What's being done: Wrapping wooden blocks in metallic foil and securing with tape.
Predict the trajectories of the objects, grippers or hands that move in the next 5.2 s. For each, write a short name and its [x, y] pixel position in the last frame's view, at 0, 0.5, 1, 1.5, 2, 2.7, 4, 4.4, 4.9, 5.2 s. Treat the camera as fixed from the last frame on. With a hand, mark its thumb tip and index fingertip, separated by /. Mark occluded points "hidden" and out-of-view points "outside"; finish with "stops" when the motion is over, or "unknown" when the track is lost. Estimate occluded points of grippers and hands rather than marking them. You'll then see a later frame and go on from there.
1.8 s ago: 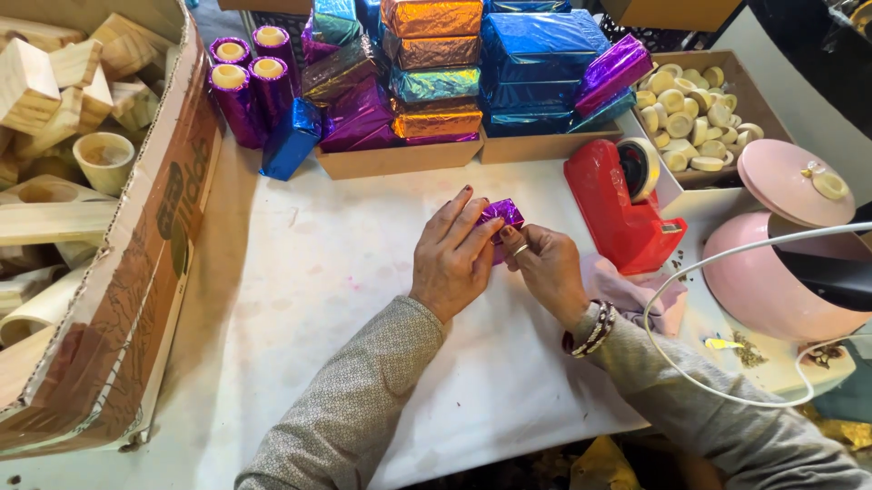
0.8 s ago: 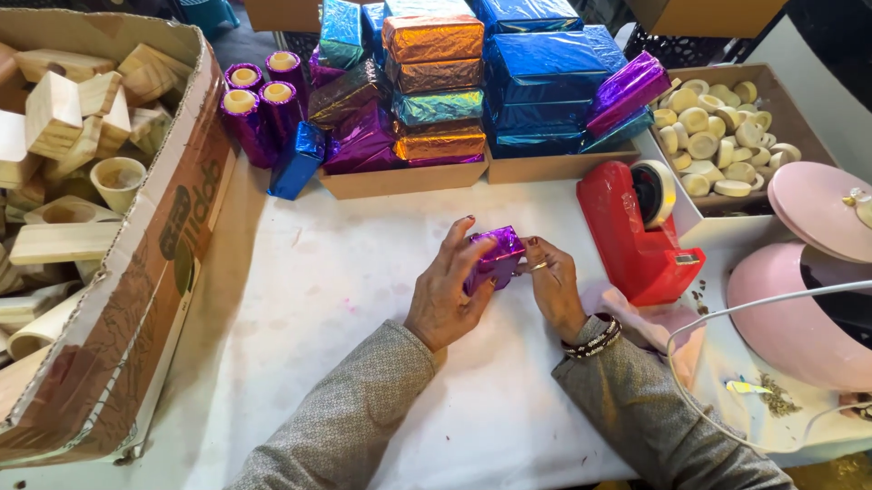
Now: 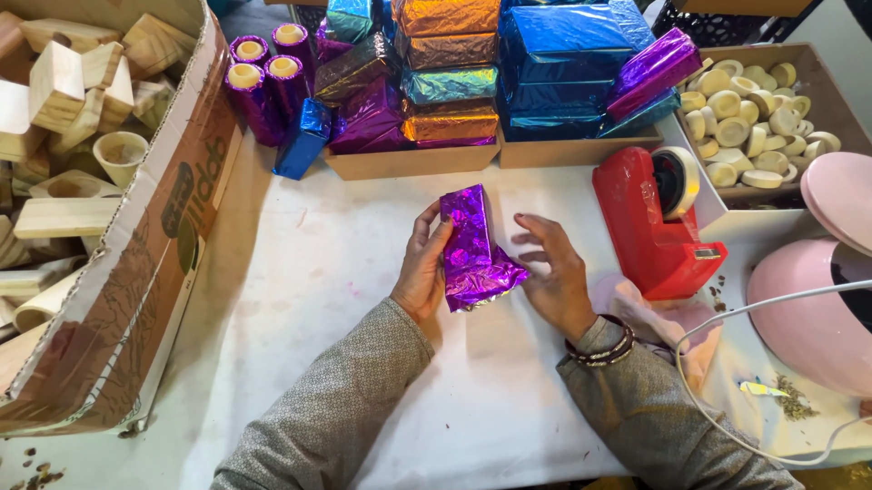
purple foil-wrapped block: [469, 245] [522, 233] [501, 248] [501, 253] [486, 259] [490, 247] [493, 241] [487, 239] [506, 232] [497, 239]
left hand: [445, 219]/[445, 202] [459, 228]/[471, 221] [501, 266]/[487, 229] [500, 276]/[487, 231] [474, 280]/[472, 227] [470, 263]/[470, 262] [446, 236]/[440, 228] [470, 250]/[461, 244] [491, 265]/[462, 223] [487, 260]/[463, 221]
right hand: [514, 262]/[517, 222] [517, 258]/[530, 228] [516, 259]/[525, 231] [532, 261]/[564, 211] [511, 269]/[514, 228] [520, 261]/[510, 222] [510, 262]/[514, 218] [502, 266]/[512, 220] [508, 265]/[513, 229] [504, 271]/[506, 233]

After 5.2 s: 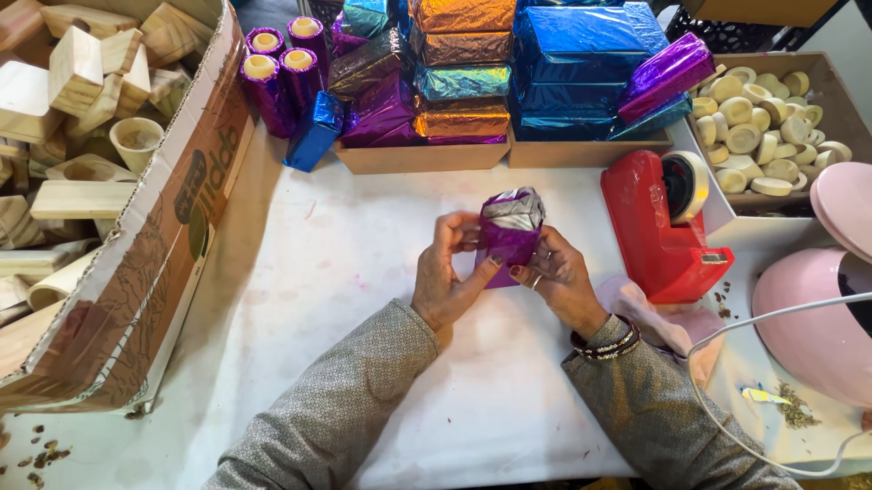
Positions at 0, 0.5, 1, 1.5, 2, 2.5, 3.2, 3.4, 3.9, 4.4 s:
purple foil-wrapped block: [508, 238] [507, 248] [513, 244] [508, 246] [513, 245] [512, 245] [534, 237] [530, 229] [526, 242] [513, 246]
left hand: [498, 258]/[475, 219] [481, 258]/[488, 248] [487, 263]/[467, 219] [503, 263]/[494, 242] [503, 262]/[495, 243] [506, 264]/[486, 242] [563, 270]/[530, 237] [551, 249]/[532, 233] [563, 252]/[530, 237] [524, 238]/[511, 226]
right hand: [514, 270]/[517, 233] [514, 280]/[515, 241] [516, 275]/[525, 233] [525, 263]/[538, 237] [528, 266]/[543, 235] [555, 258]/[550, 246] [515, 270]/[526, 223] [518, 266]/[528, 222] [524, 275]/[526, 229] [507, 282]/[522, 228]

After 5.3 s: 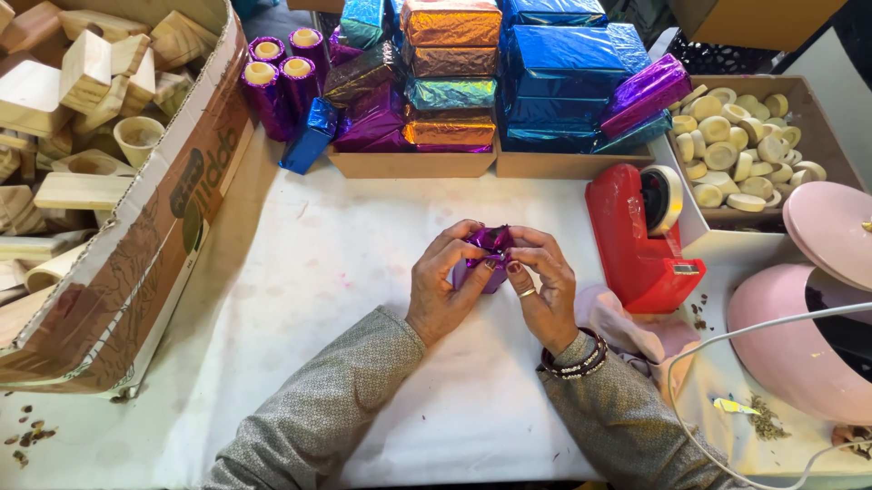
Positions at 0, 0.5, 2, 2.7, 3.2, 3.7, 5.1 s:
left hand: [489, 263]/[481, 253] [491, 268]/[487, 224] [480, 265]/[489, 253] [482, 266]/[480, 256] [481, 265]/[471, 228] [481, 265]/[470, 228] [473, 261]/[464, 244]
right hand: [506, 266]/[506, 254] [511, 263]/[520, 229] [515, 261]/[517, 255] [499, 258]/[501, 224] [497, 260]/[499, 227] [503, 258]/[503, 228] [710, 268]/[717, 263]

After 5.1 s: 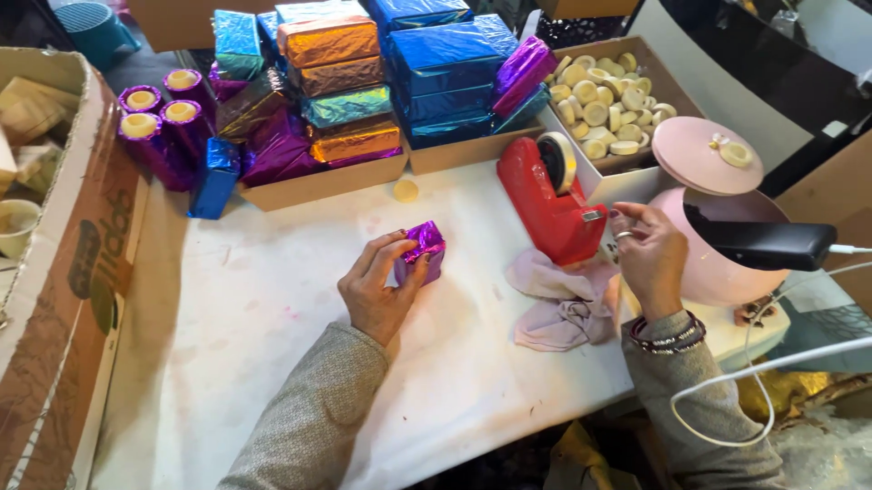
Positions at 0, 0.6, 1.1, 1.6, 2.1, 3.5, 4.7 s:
piece of clear tape: hidden hidden [585, 181] [588, 197] [599, 220] [598, 226] [439, 257]
right hand: [617, 210]/[622, 204] [590, 202]/[586, 203] [598, 185]/[592, 189] [605, 204]/[601, 199] [609, 221]/[614, 219] [604, 230]/[599, 236] [452, 260]/[447, 265]

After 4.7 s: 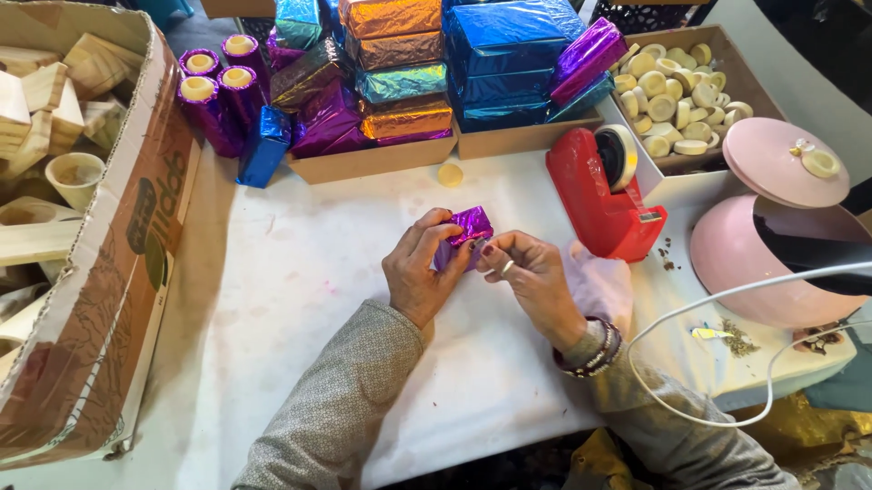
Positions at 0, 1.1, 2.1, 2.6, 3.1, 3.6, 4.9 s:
purple foil-wrapped block: [465, 235] [463, 235] [441, 234] [459, 230] [467, 218] [440, 211] [428, 192]
left hand: [464, 243]/[452, 230] [464, 249]/[456, 232] [426, 223]/[416, 210] [423, 224]/[404, 193] [437, 227]/[431, 201] [397, 209]/[407, 194] [394, 209]/[381, 181]
right hand: [494, 251]/[488, 255] [483, 245]/[477, 257] [470, 246]/[461, 213] [489, 236]/[486, 203] [512, 208]/[509, 186] [476, 241]/[489, 184] [487, 222]/[482, 185]

